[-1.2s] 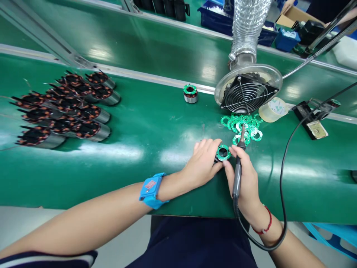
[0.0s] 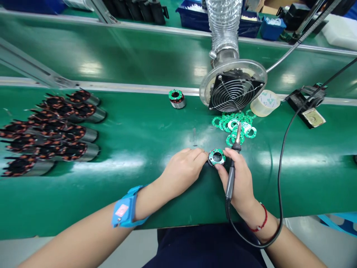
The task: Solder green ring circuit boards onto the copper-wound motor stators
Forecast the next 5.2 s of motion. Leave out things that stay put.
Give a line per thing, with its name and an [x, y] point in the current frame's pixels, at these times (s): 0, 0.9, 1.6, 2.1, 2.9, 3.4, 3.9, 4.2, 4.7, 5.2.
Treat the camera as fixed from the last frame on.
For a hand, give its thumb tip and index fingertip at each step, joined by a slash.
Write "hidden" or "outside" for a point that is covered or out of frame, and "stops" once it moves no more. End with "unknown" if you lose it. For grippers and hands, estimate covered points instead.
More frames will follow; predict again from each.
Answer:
soldering iron: [232, 173] [246, 174] [242, 164] [246, 166] [254, 170] [255, 179] [245, 147] [234, 154] [265, 181] [269, 177]
stator with green ring board: [216, 159] [209, 144] [190, 69] [121, 73] stops
bunch of copper-wound stators: [70, 119] [70, 119] [70, 119] [70, 119] [159, 114] [154, 113] stops
copper-wound stator: hidden hidden hidden hidden [160, 144] [165, 143] [200, 162] [208, 154] [205, 157] [213, 151]
left hand: [204, 156]/[205, 161] [210, 150]/[210, 135] [189, 95]/[187, 86] [130, 68]/[123, 59] [158, 92]/[157, 92] [161, 162]/[159, 151] [198, 177]/[200, 155] [207, 169]/[211, 149] [211, 168]/[217, 147] [212, 157]/[222, 146]
right hand: [218, 164]/[223, 150] [232, 163]/[236, 150] [233, 163]/[230, 153] unknown

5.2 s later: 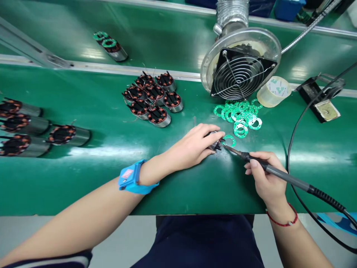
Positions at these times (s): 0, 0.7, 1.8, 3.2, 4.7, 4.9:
soldering iron: [273, 171] [264, 172] [250, 160] [241, 169] [234, 162] [237, 162]
copper-wound stator: [214, 143] [214, 142] [222, 156] [213, 159] [210, 151] [215, 149]
green ring circuit board: [229, 141] [229, 141] [235, 154] [218, 158] [218, 150] [222, 149]
left hand: [212, 148]/[224, 137] [213, 147]/[224, 136] [209, 161]/[208, 169] [218, 164]/[228, 156] [207, 156]/[212, 145] [216, 158]/[222, 138]
right hand: [249, 160]/[249, 155] [248, 156]/[249, 140] [230, 161]/[236, 139] [230, 161]/[233, 144] [214, 159]/[221, 137] [217, 158]/[232, 135]

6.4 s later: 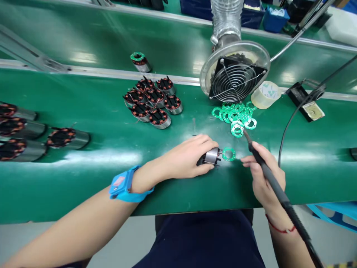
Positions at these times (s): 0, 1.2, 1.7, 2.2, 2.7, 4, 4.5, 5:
soldering iron: [267, 173] [256, 198] [261, 193] [262, 184] [263, 166] [248, 158] [231, 155] [242, 151]
copper-wound stator: [210, 156] [211, 156] [211, 156] [211, 155] [215, 158] [217, 151] [210, 152] [213, 150]
green ring circuit board: [229, 154] [229, 154] [229, 154] [229, 154] [237, 146] [223, 148] [215, 148] [219, 147]
left hand: [211, 165]/[218, 151] [216, 165]/[218, 150] [216, 165]/[218, 151] [215, 163]/[217, 150] [215, 171]/[226, 147] [222, 162]/[218, 148] [212, 159]/[218, 149] [220, 159]/[207, 155]
right hand: [249, 162]/[250, 142] [237, 181]/[239, 179] [240, 180]/[246, 171] [246, 167]/[243, 154] [243, 150]/[250, 139] [225, 148]/[226, 136] [211, 152]/[218, 136] [215, 152]/[222, 133]

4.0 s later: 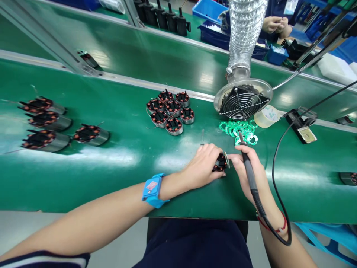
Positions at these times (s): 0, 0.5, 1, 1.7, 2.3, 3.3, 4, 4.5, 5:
soldering iron: [249, 171] [234, 167] [245, 164] [234, 168] [241, 170] [243, 174] [231, 171] [241, 180] [255, 179]
green ring circuit board: [227, 159] [219, 159] [223, 158] [225, 159] [224, 163] [221, 159] stops
left hand: [224, 173]/[222, 159] [216, 169]/[222, 160] [224, 169]/[213, 165] [217, 163]/[224, 154] [225, 168]/[230, 159] [221, 165]/[225, 148] [214, 153]/[213, 154] [212, 151]/[213, 152] [212, 150]/[213, 151]
right hand: [229, 160]/[231, 149] [217, 162]/[224, 148] [220, 162]/[227, 146] [224, 164]/[224, 149] [232, 167]/[234, 151] [231, 168]/[232, 151] [216, 164]/[224, 148] [228, 164]/[227, 150] [237, 173]/[236, 164]

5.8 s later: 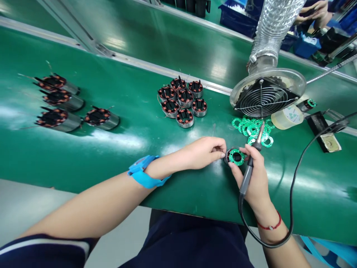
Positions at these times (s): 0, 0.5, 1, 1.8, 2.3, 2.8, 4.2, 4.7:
soldering iron: [249, 170] [246, 182] [254, 186] [264, 184] [247, 175] [246, 171] [239, 177] [244, 182]
copper-wound stator: [233, 157] [226, 161] [227, 162] [229, 160] [228, 161] [229, 160] [227, 160] [225, 158]
green ring circuit board: [236, 157] [230, 159] [231, 159] [232, 160] [231, 159] [232, 160] [229, 159] [228, 157]
left hand: [223, 155]/[223, 158] [227, 152]/[225, 156] [224, 151]/[223, 155] [222, 151]/[223, 156] [222, 172]/[232, 149] [226, 168]/[235, 151] [226, 152]/[224, 153] [222, 148]/[221, 153]
right hand: [230, 163]/[243, 145] [233, 168]/[233, 153] [240, 166]/[241, 152] [246, 168]/[252, 150] [233, 168]/[230, 148] [229, 167]/[237, 152] [225, 168]/[230, 151] [231, 166]/[229, 153]

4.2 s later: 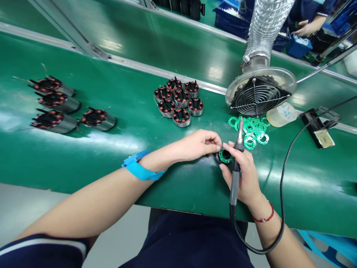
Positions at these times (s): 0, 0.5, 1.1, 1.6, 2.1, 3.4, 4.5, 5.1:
soldering iron: [236, 173] [241, 177] [268, 181] [269, 178] [246, 166] [244, 168] [263, 165] [251, 165]
copper-wound stator: [224, 157] [222, 156] [223, 156] [224, 156] [223, 155] [229, 155] [215, 109] [215, 109]
green ring circuit board: [225, 156] [225, 154] [226, 154] [226, 154] [227, 154] [234, 153] [216, 106] [216, 106]
copper-wound stator: hidden hidden hidden hidden hidden hidden [209, 139] [220, 151]
green ring circuit board: hidden hidden hidden hidden hidden hidden [251, 142] [236, 148]
left hand: [223, 149]/[221, 151] [219, 146]/[218, 150] [220, 146]/[216, 150] [220, 146]/[216, 149] [220, 149]/[221, 143] [221, 165]/[234, 148] [218, 148]/[211, 139] [218, 159]/[225, 146]
right hand: [222, 165]/[226, 147] [228, 163]/[225, 149] [252, 175]/[249, 163] [252, 169]/[256, 156] [229, 160]/[239, 143] [231, 158]/[240, 146] [253, 152]/[255, 144] [244, 157]/[241, 143]

